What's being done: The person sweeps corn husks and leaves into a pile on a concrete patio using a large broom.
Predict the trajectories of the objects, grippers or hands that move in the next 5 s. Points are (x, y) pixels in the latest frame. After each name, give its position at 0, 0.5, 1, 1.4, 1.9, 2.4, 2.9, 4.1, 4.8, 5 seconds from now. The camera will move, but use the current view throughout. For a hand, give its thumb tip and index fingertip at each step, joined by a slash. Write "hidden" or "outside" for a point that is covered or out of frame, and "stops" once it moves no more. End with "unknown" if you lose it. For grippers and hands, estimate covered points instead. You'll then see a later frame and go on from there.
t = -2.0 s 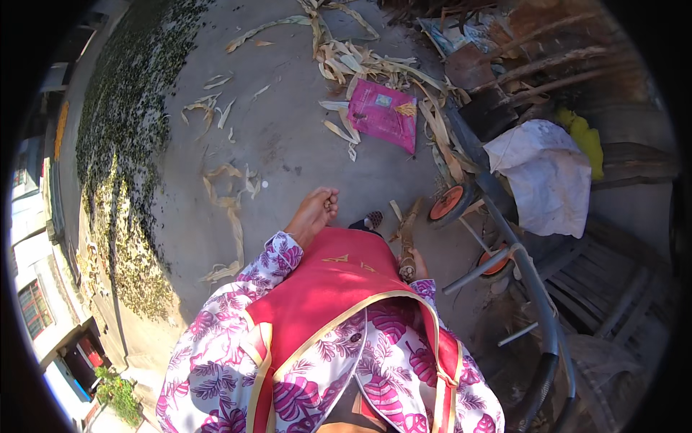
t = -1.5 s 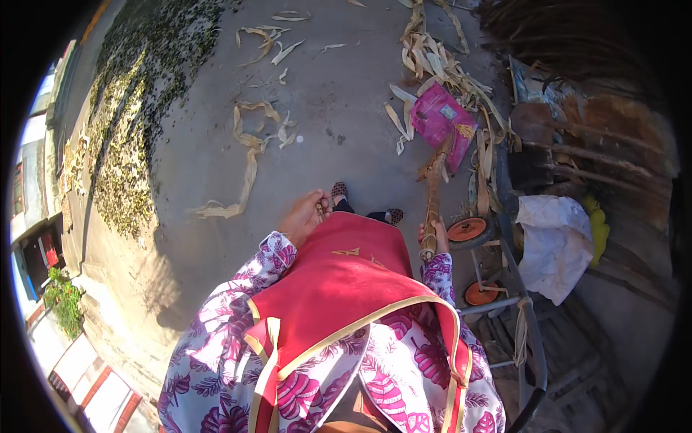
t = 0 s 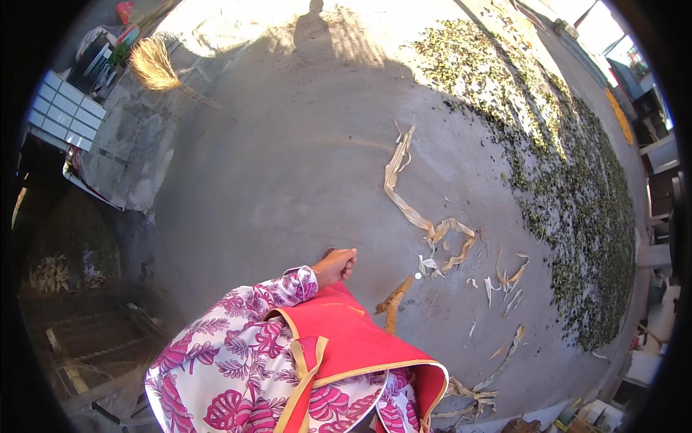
short straw hand broom: (393, 305) (373, 215) (375, 156) (355, 121) (358, 69) (382, 40) (390, 21) outside outside outside
left hand: (355, 252)/(351, 260) (322, 176)/(323, 184) (331, 138)/(333, 143) (306, 105)/(310, 109) (303, 61)/(307, 62) (329, 25)/(332, 25) outside outside outside outside
right hand: (401, 323)/(394, 325) (397, 241)/(393, 248) (406, 180)/(404, 188) (385, 134)/(384, 140) (376, 77)/(374, 81) (391, 45)/(390, 49) (393, 23)/(392, 27) outside/(393, 2) outside/(411, 0) outside

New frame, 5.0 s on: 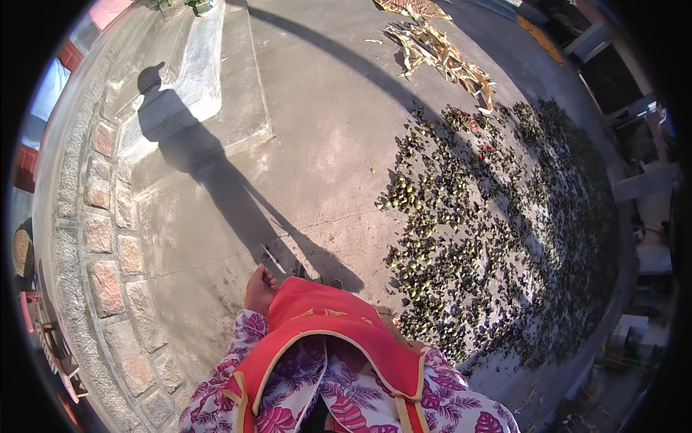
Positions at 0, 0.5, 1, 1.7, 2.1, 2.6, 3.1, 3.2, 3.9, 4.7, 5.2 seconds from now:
short straw hand broom: (387, 319) (365, 183) (401, 119) (413, 77) (441, 66) (463, 62) (491, 58) (498, 58) (494, 60) (486, 42) (510, 56)
pile of dry corn husks and leaves: (438, 56) (438, 56) (438, 56) (438, 56) (438, 56) (438, 56) (438, 56) (438, 56) (438, 56) (441, 43) (433, 45)
left hand: (262, 266)/(266, 274) (266, 142)/(268, 147) (326, 75)/(327, 77) (368, 25)/(368, 27) (410, 21)/(410, 22) (439, 23)/(439, 24) (456, 18)/(456, 19) (457, 20)/(458, 21) (470, 26)/(472, 27) (472, 27)/(474, 27) (484, 30)/(487, 31)
right hand: (400, 348)/(402, 334) (375, 218)/(376, 216) (404, 138)/(401, 139) (417, 88)/(415, 90) (441, 72)/(440, 75) (461, 65)/(460, 68) (491, 59)/(491, 62) (497, 60)/(497, 62) (493, 62)/(492, 64) (504, 53)/(498, 53) (510, 59)/(510, 60)

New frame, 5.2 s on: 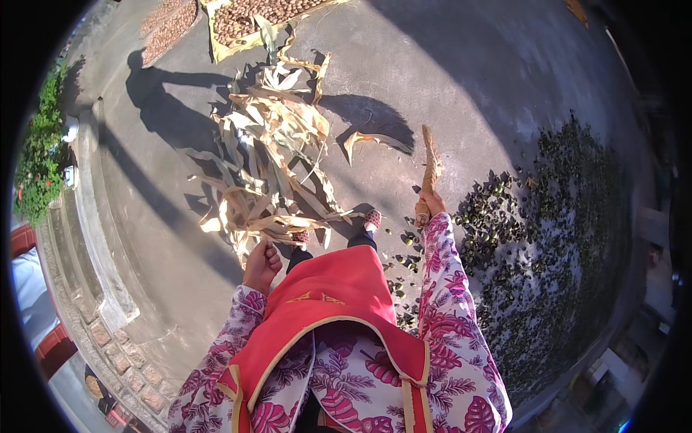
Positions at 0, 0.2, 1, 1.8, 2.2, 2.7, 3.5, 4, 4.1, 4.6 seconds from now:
short straw hand broom: (430, 173) (412, 169) (402, 122) (343, 121) (426, 80) (482, 67) (486, 23) (501, 2) outside outside
pile of dry corn husks and leaves: (265, 162) (265, 162) (265, 162) (255, 146) stops
left hand: (265, 238)/(267, 246) (278, 242)/(281, 251) (287, 171)/(291, 178) (310, 100)/(313, 105) (352, 53)/(357, 55) (407, 9)/(409, 8) outside outside outside outside
right hand: (421, 193)/(422, 193) (400, 197)/(401, 195) (404, 146)/(404, 143) (385, 152)/(377, 145) (441, 103)/(435, 103) (487, 80)/(484, 82) (508, 39)/(505, 44) (512, 5)/(510, 9) outside/(508, 3) outside

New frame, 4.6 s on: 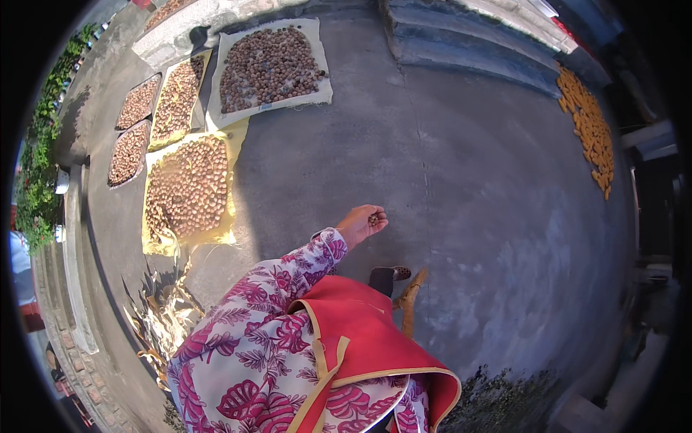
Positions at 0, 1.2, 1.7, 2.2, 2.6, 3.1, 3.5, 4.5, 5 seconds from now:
short straw hand broom: (409, 303) (497, 250) (514, 236) (513, 234) (492, 231) (438, 256) (382, 275) (202, 323) (188, 316)
left hand: (375, 209)/(380, 211) (613, 96)/(607, 99) (504, 160)/(502, 163) (430, 206)/(430, 208) (430, 237)/(426, 238) (376, 327)/(382, 327) (359, 342)/(363, 340) (304, 388)/(306, 386) (230, 378)/(232, 375)
right hand: (411, 318)/(408, 316) (501, 265)/(496, 265) (509, 260)/(506, 257) (516, 252)/(512, 251) (503, 247)/(499, 244) (462, 260)/(458, 260) (410, 271)/(407, 271) (222, 310)/(225, 309) (195, 309)/(202, 310)

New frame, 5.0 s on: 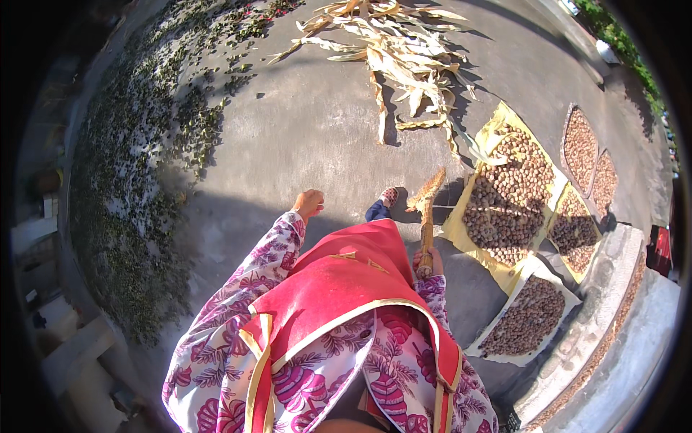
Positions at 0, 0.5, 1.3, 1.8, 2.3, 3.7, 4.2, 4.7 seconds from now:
short straw hand broom: (427, 214) (450, 154) outside (421, 18) (419, 45) outside (311, 52) outside
pile of dry corn husks and leaves: (395, 52) (395, 52) (393, 3) outside outside outside (390, 12) (390, 12)
left hand: (319, 195)/(321, 197) (316, 155)/(317, 160) (293, 63)/(295, 69) (352, 75)/(351, 81) (360, 67)/(361, 73) (317, 96)/(320, 101) (299, 91)/(302, 97) (308, 57)/(309, 64)
right hand: (429, 249)/(421, 251) (455, 170)/(448, 173) (427, 2)/(421, 3) (455, 41)/(448, 45) (449, 49)/(443, 55) (383, 7)/(385, 10) (339, 39)/(339, 49) outside

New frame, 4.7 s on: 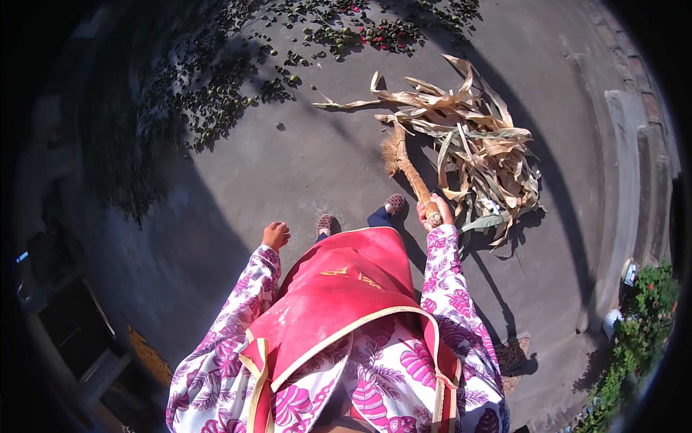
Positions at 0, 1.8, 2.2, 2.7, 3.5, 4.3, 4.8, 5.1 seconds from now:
short straw hand broom: (409, 171) (529, 69) (442, 40) (404, 20) outside outside (279, 17) outside
pile of dry corn husks and leaves: (476, 146) (520, 112) (487, 53) stops
spread of green walnut hulls: (232, 70) (232, 70) (232, 70) outside outside outside outside outside
left hand: (285, 223)/(286, 223) (367, 91)/(366, 95) (372, 84)/(371, 88) (318, 86)/(320, 91) (308, 78)/(311, 82) (313, 68)/(317, 72) (273, 89)/(277, 92) (276, 89)/(280, 92)
right hand: (432, 195)/(421, 199) (530, 89)/(521, 87) (475, 71)/(472, 67) (421, 48)/(422, 45) (394, 18)/(396, 18) (370, 12)/(370, 13) (312, 17)/(315, 18) (311, 9)/(313, 10)

